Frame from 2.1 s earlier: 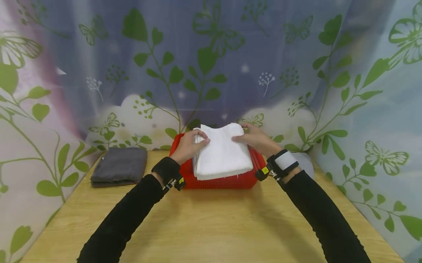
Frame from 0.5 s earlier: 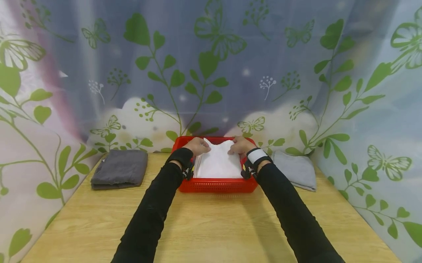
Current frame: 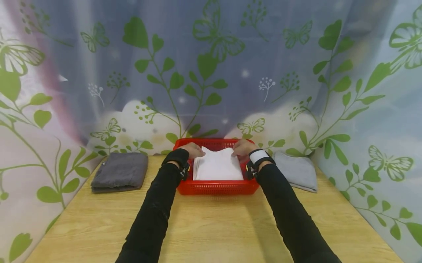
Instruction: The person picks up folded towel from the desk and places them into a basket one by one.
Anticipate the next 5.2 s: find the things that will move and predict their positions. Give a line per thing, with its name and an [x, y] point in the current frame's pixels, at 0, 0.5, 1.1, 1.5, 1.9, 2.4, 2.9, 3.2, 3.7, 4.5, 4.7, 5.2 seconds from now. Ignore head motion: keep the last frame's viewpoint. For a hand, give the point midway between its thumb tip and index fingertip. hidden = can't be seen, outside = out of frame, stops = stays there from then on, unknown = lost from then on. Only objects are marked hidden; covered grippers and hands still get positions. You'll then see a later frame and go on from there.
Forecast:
left hand: [204, 152] [197, 153] [196, 136] [200, 138] [204, 146] [214, 169] [211, 195] [197, 199] [170, 190] [127, 166] stops
right hand: [232, 152] [236, 156] [239, 140] [237, 136] [233, 143] [235, 160] [234, 171] [234, 173] [234, 175] [235, 177] stops

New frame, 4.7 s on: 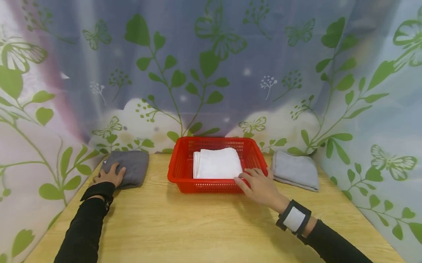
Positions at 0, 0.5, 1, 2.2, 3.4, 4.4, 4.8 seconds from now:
dark gray folded towel: [126, 168] [127, 167] [129, 169] [141, 193] [153, 209] [167, 224] [173, 226]
left hand: [127, 163] [128, 163] [130, 165] [140, 191] [152, 198] [168, 210] [175, 212]

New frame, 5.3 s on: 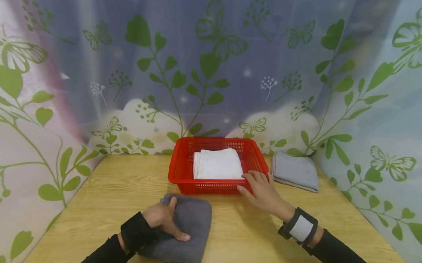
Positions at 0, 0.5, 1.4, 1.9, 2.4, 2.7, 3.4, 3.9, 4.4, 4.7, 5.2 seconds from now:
dark gray folded towel: [181, 227] [191, 228] [212, 230] [217, 230] [216, 229] [219, 229] [225, 225] [229, 215] [228, 199] [226, 183] [222, 162]
left hand: [182, 213] [191, 214] [207, 212] [210, 211] [208, 207] [209, 206] [212, 201] [210, 189] [206, 176] [203, 162] [198, 146]
right hand: [239, 180] [243, 183] [233, 207] [234, 206] [231, 210] [233, 207] [236, 198] [241, 186] [242, 172] [241, 160] [244, 145]

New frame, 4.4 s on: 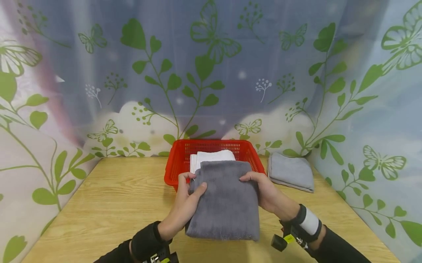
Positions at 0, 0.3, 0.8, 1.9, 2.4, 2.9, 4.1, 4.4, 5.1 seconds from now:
dark gray folded towel: [224, 200] [221, 183] [218, 163] [217, 145] [216, 150] [216, 154] [215, 161] stops
left hand: [202, 177] [198, 163] [193, 147] [196, 134] [194, 140] [195, 146] [193, 156] [189, 155] [178, 136]
right hand: [237, 173] [236, 161] [239, 146] [232, 131] [229, 135] [229, 142] [228, 151] [232, 150] [245, 136]

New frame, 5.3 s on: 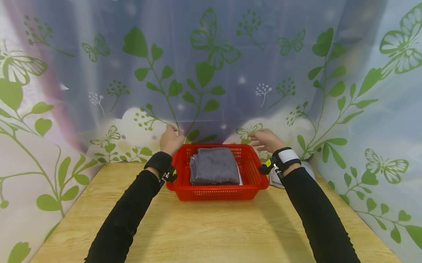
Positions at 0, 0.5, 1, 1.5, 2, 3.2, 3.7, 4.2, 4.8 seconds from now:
light gray folded towel: [307, 171] [307, 171] [307, 171] [307, 171] [307, 171] [307, 171] [307, 171] [286, 175] [287, 178]
left hand: [182, 131] [199, 128] [204, 151] [205, 176] [208, 180] stops
right hand: [248, 135] [243, 129] [236, 151] [236, 180] [233, 203] [271, 183] [278, 171] [285, 170] [285, 173]

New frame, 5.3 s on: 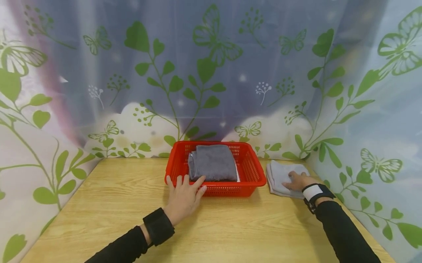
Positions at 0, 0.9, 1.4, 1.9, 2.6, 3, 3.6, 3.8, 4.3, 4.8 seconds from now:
light gray folded towel: [288, 179] [290, 194] [289, 204] [288, 211] [281, 220] [275, 222] [264, 227] [259, 230] [245, 234] [240, 231]
left hand: [206, 179] [206, 179] [206, 179] [206, 179] [206, 180] [209, 182] [221, 203] [226, 208] [224, 205] [221, 206]
right hand: [284, 177] [287, 187] [286, 195] [283, 200] [276, 207] [270, 209] [261, 214] [256, 215] [244, 212] [250, 203]

